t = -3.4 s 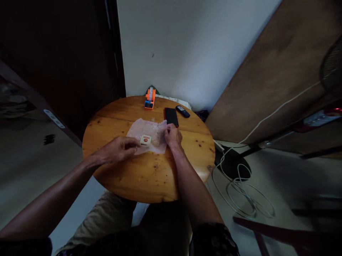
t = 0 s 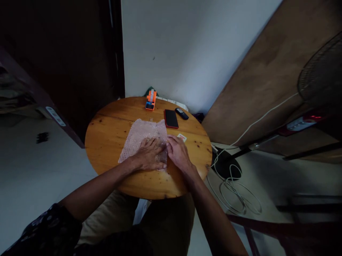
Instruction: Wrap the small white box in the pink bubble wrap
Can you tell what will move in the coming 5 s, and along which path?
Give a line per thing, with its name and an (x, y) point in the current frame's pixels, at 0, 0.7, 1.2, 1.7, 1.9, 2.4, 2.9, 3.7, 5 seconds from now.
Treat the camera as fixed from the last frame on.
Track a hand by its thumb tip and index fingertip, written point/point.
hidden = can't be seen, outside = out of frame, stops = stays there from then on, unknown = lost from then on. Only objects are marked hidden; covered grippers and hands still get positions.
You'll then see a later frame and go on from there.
small white box with red logo: (181, 138) (156, 137) (156, 140) (151, 142) (149, 142) stops
pink bubble wrap sheet: (145, 144) (144, 144) (145, 144) (146, 145) (145, 145) (145, 144) (145, 145) (149, 136) (149, 139)
right hand: (168, 143)/(163, 137) (160, 133)/(160, 134) (155, 139)/(156, 134) (151, 148)/(151, 136) (150, 149)/(149, 136) (149, 148)/(148, 136) (149, 149)/(148, 134) (153, 144)/(154, 137) (156, 143)/(158, 141)

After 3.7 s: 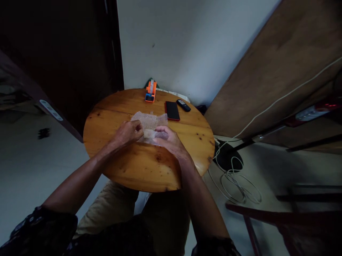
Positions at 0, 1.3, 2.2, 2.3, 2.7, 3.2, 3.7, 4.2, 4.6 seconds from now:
pink bubble wrap sheet: (150, 129) (150, 132) (148, 131) (147, 131) (148, 130) (148, 131) (156, 129) (156, 127) (157, 132)
left hand: (140, 131)/(141, 132) (147, 134)/(146, 132) (140, 134)/(141, 127) (134, 133)/(138, 127) (132, 135)/(132, 128) (131, 135)/(128, 135) (145, 136)/(146, 136) (150, 139)/(151, 139) (149, 140)/(151, 140)
right hand: (155, 138)/(155, 130) (157, 136)/(160, 135) (146, 142)/(146, 137) (146, 141)/(146, 137) (149, 141)/(141, 136) (148, 141)/(142, 138) (147, 142)/(146, 131) (156, 140)/(151, 128) (166, 134)/(165, 126)

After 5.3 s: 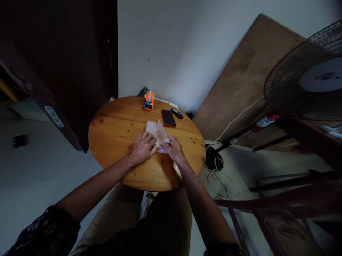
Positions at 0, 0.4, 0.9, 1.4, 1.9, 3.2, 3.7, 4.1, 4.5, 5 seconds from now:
pink bubble wrap sheet: (158, 137) (156, 136) (153, 134) (153, 134) (153, 136) (155, 134) (154, 140) stops
left hand: (155, 145)/(157, 143) (156, 144)/(157, 143) (155, 145)/(156, 133) (155, 141)/(152, 141) (151, 143)/(153, 142) (152, 144)/(159, 140) (151, 143)/(149, 130) (151, 144)/(153, 141) (154, 147)/(155, 140) (159, 144)/(156, 137)

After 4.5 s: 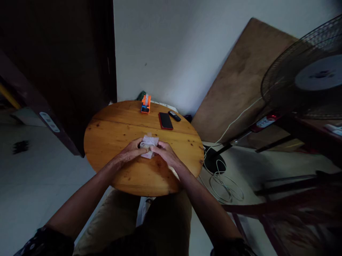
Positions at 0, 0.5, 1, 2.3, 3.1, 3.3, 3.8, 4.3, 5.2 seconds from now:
left hand: (149, 150)/(150, 143) (154, 147)/(151, 140) (152, 150)/(151, 142) (150, 148)/(150, 138) (148, 142)/(144, 132) (147, 140)/(143, 132) (146, 142)/(144, 137) stops
right hand: (150, 147)/(148, 146) (153, 145)/(150, 143) (153, 143)/(153, 147) (151, 134)/(153, 138) (151, 137)/(150, 138) (149, 137)/(147, 138) (149, 136)/(146, 137) (149, 140)/(145, 141) (153, 139)/(150, 141)

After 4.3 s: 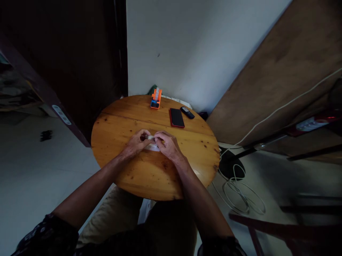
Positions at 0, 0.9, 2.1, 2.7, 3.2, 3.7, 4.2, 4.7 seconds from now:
left hand: (151, 140)/(150, 136) (152, 140)/(150, 136) (144, 136)/(144, 131) (145, 137)/(145, 132) (148, 138)/(147, 134) (153, 140)/(155, 135) stops
right hand: (156, 139)/(151, 140) (160, 138)/(157, 140) (154, 146)/(156, 126) (158, 143)/(156, 132) (165, 133)/(164, 132) (155, 125)/(157, 130) (155, 129)/(155, 131) (157, 141)/(152, 139)

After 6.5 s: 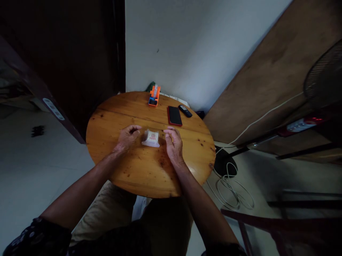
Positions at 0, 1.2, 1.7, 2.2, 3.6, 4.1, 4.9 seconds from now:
small white box with red logo: (153, 137) (154, 139) (151, 147) hidden (151, 150) (150, 146) (152, 143)
left hand: (140, 131)/(140, 129) (149, 139)/(147, 126) (154, 141)/(154, 126) (154, 140)/(153, 132) (148, 132)/(149, 124) (139, 132)/(135, 121) (144, 141)/(150, 135)
right hand: (167, 134)/(163, 132) (157, 121)/(155, 124) (159, 108)/(157, 110) (176, 129)/(172, 126) (165, 132)/(164, 136) (167, 131)/(166, 136) (169, 132)/(169, 127)

